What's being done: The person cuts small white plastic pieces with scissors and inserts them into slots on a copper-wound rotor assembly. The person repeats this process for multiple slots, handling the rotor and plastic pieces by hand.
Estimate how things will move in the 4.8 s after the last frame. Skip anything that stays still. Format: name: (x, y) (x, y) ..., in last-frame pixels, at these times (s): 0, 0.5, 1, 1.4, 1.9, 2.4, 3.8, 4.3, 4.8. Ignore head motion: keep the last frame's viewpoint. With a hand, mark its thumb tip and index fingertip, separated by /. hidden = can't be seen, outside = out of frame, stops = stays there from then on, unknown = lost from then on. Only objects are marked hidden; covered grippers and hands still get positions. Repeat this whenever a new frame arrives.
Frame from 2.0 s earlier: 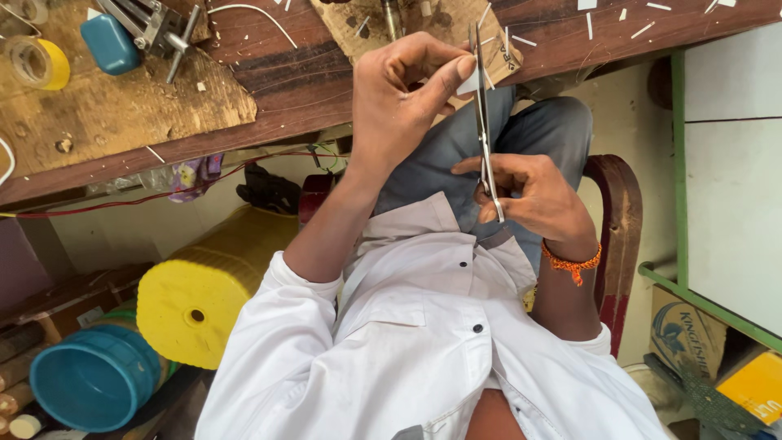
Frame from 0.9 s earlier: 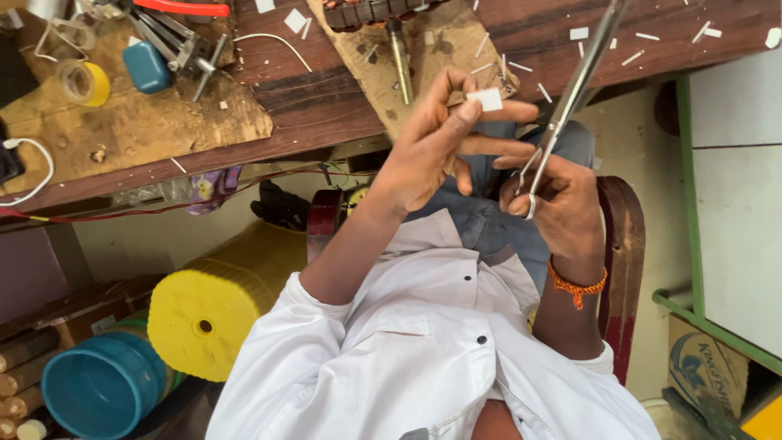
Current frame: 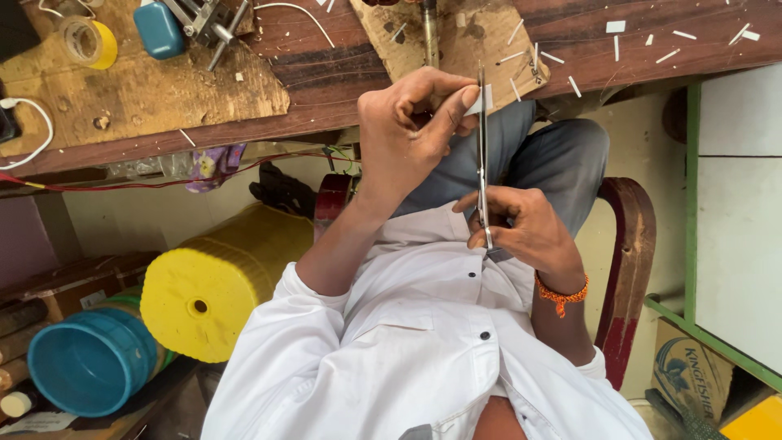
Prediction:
steel scissors: (483, 161) (488, 190) (504, 172) (522, 154) (636, 35) (687, 17) stops
small white plastic piece: (479, 100) (486, 144) (512, 121) (493, 108) (467, 154) (511, 144) (590, 161) (579, 152) (578, 143)
left hand: (471, 85)/(473, 84) (479, 132)/(480, 130) (507, 110)/(507, 111) (491, 93)/(498, 88) (455, 150)/(462, 139) (501, 141)/(506, 135) (583, 177)/(597, 157) (572, 152)/(577, 135) (568, 149)/(570, 136)
right hand: (474, 234)/(462, 209) (469, 272)/(462, 236) (484, 249)/(484, 230) (503, 222)/(495, 204) (639, 104)/(662, 84) (522, 141)/(526, 125) (586, 150)/(605, 126) (575, 145)/(601, 141) (580, 151)/(603, 134)

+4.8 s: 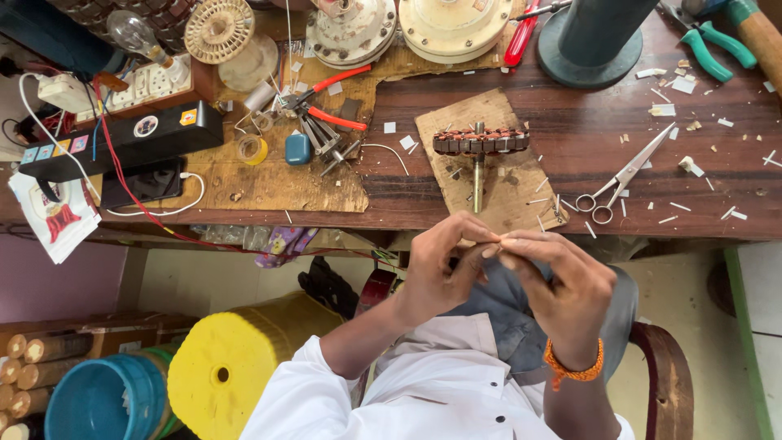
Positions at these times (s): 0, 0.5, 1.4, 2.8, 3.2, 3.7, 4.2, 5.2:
small white plastic piece: (500, 244) (500, 252) (500, 264) (520, 193) (519, 178) (526, 166) (521, 175) (520, 170)
copper-wound rotor with shaft: (480, 142) (480, 142) (480, 142) (498, 158) (507, 169) (502, 166) (506, 168) (509, 172)
left hand: (493, 248)/(494, 239) (497, 241)/(497, 231) (492, 270)/(495, 253) (514, 178)/(506, 120) (508, 176)/(494, 112) (506, 176)/(514, 145) (508, 183)/(516, 152) (512, 177)/(513, 154)
right hand: (504, 251)/(514, 240) (512, 232)/(512, 228) (508, 259)/(511, 259) (519, 189)/(528, 191) (522, 179)/(530, 177) (530, 166)/(539, 164) stops

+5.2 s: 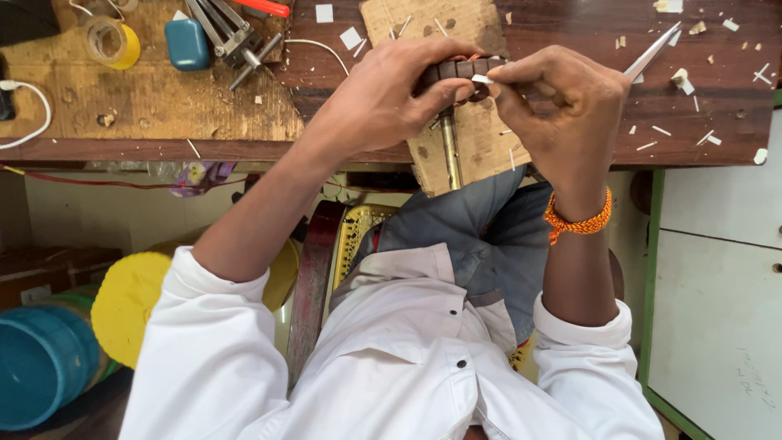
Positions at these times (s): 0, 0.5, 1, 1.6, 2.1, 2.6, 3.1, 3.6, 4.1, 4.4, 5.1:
small white plastic piece: (481, 79) (493, 71) (488, 66) (477, 40) (475, 50) (471, 62) (466, 73) (462, 82) (464, 81) (470, 98) (487, 104)
copper-wound rotor with shaft: (459, 73) (471, 61) (471, 56) (459, 36) (456, 46) (469, 58) (463, 87) (472, 72) (467, 69) (473, 87) (485, 90)
left hand: (469, 90)/(472, 51) (483, 80)/(480, 43) (479, 77)/(475, 38) (467, 57)/(443, 34) (462, 67)/(445, 38) (465, 79)/(453, 46) (466, 95)/(467, 56) (456, 113)/(473, 41) (464, 88)/(451, 33) (468, 105)/(458, 52) (475, 109)/(484, 55)
right hand: (502, 76)/(502, 70) (508, 74)/(506, 69) (503, 76)/(499, 60) (490, 51)/(485, 36) (486, 69)/(475, 48) (492, 82)/(483, 58) (491, 88)/(486, 72) (482, 95)/(505, 34) (461, 91)/(483, 34) (465, 109)/(486, 55) (491, 106)/(505, 54)

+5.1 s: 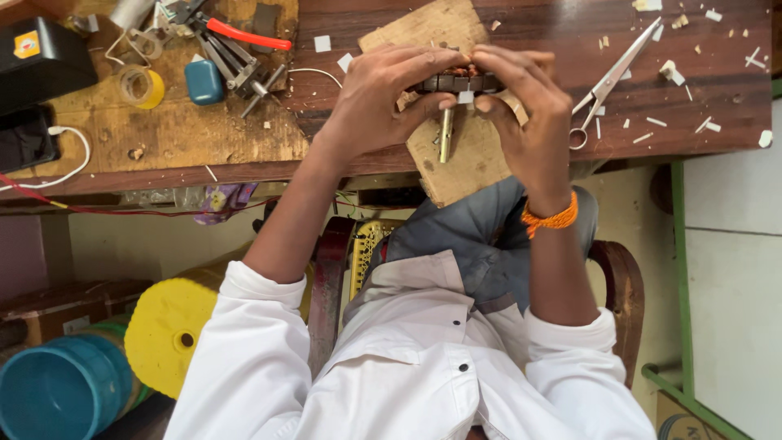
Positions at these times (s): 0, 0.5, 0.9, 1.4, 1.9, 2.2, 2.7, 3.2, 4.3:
small white plastic piece: (466, 98) (469, 86) (474, 75) (457, 77) (469, 74) (473, 74) (479, 71) stops
copper-wound rotor with shaft: (458, 82) (463, 71) (463, 61) (457, 63) (466, 58) (471, 57) (476, 55) stops
left hand: (455, 104)/(458, 53) (447, 92)/(451, 42) (469, 87)/(465, 16) (457, 77)/(448, 29) (465, 76)/(458, 31) (473, 72)/(470, 24) (477, 70)/(470, 28) (476, 79)/(474, 21) (477, 66)/(471, 21)
right hand: (468, 98)/(477, 50) (481, 87)/(481, 39) (472, 93)/(486, 33) (455, 80)/(470, 32) (471, 72)/(482, 32) (473, 71)/(487, 33) stops

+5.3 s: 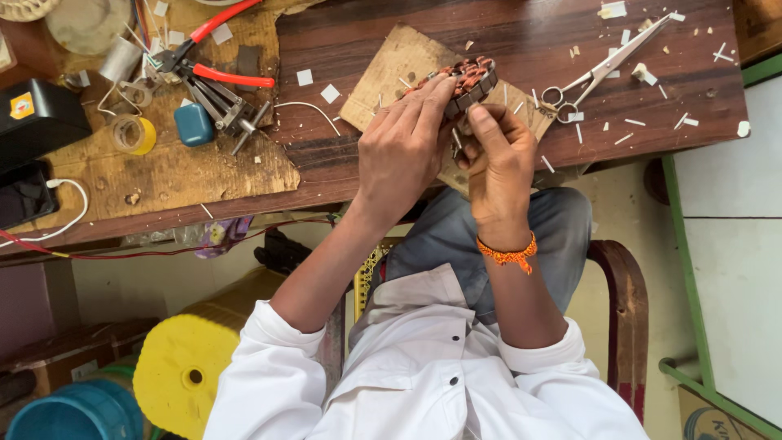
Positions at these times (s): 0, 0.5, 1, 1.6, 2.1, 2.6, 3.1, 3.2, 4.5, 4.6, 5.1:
small white plastic piece: (516, 140) (539, 156) (547, 149) (535, 140) (468, 146) (481, 148) (494, 146) (496, 145) (491, 127) (490, 124) (499, 96)
copper-wound rotor with shaft: (455, 90) (439, 63) (438, 62) (457, 103) (451, 108) (463, 107) (473, 107) (476, 106) (467, 92) stops
left hand: (448, 117)/(447, 74) (434, 90)/(427, 44) (435, 40)/(459, 6) (460, 114)/(463, 24) (456, 128)/(452, 34) (472, 126)/(441, 21) (485, 121)/(457, 33) (487, 122)/(466, 41) (461, 112)/(471, 70) (462, 107)/(472, 65) (472, 113)/(479, 68)
right hand: (478, 111)/(475, 114) (541, 168)/(539, 156) (547, 164)/(560, 138) (539, 134)/(543, 130) (470, 139)/(477, 144) (487, 137)/(488, 142) (499, 131)/(504, 138) (499, 132)/(506, 138) (491, 117)/(502, 112) (488, 117)/(501, 111) (507, 84)/(510, 81)

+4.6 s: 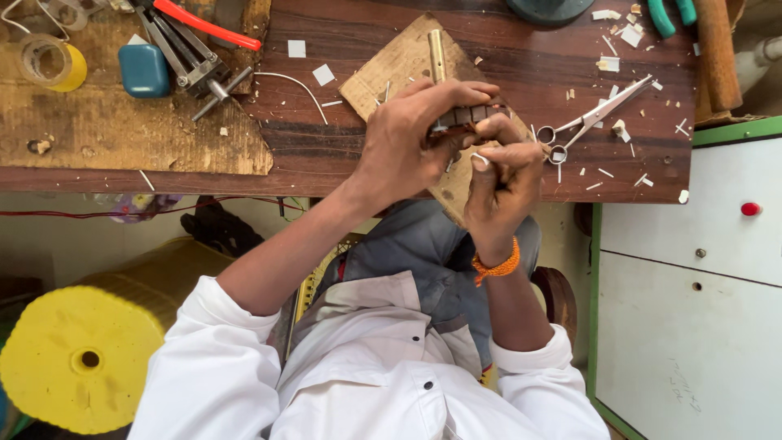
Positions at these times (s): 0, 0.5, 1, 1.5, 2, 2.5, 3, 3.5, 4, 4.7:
small white plastic piece: (480, 159) (496, 135) (490, 139) (488, 133) (483, 147) (480, 140) (471, 160) (462, 179) (449, 189) (450, 188)
copper-wound rotor with shaft: (462, 120) (463, 125) (464, 125) (464, 125) (468, 134) (468, 128) (468, 120) (456, 164) (450, 173) (446, 172)
left hand: (457, 135)/(479, 99) (465, 143)/(485, 104) (469, 143)/(489, 106) (485, 151)/(492, 100) (475, 152)/(490, 115) (472, 147)/(489, 109) (471, 140)/(484, 101) (453, 194)/(474, 137) (456, 196)/(447, 141) (449, 196)/(450, 147)
right hand: (480, 151)/(492, 148) (505, 124)/(511, 124) (500, 135)/(501, 129) (499, 138)/(509, 121) (498, 148)/(504, 143) (493, 146)/(495, 138) (494, 139)/(484, 123) (452, 189)/(488, 136) (449, 197)/(471, 157) (450, 194)/(468, 161)

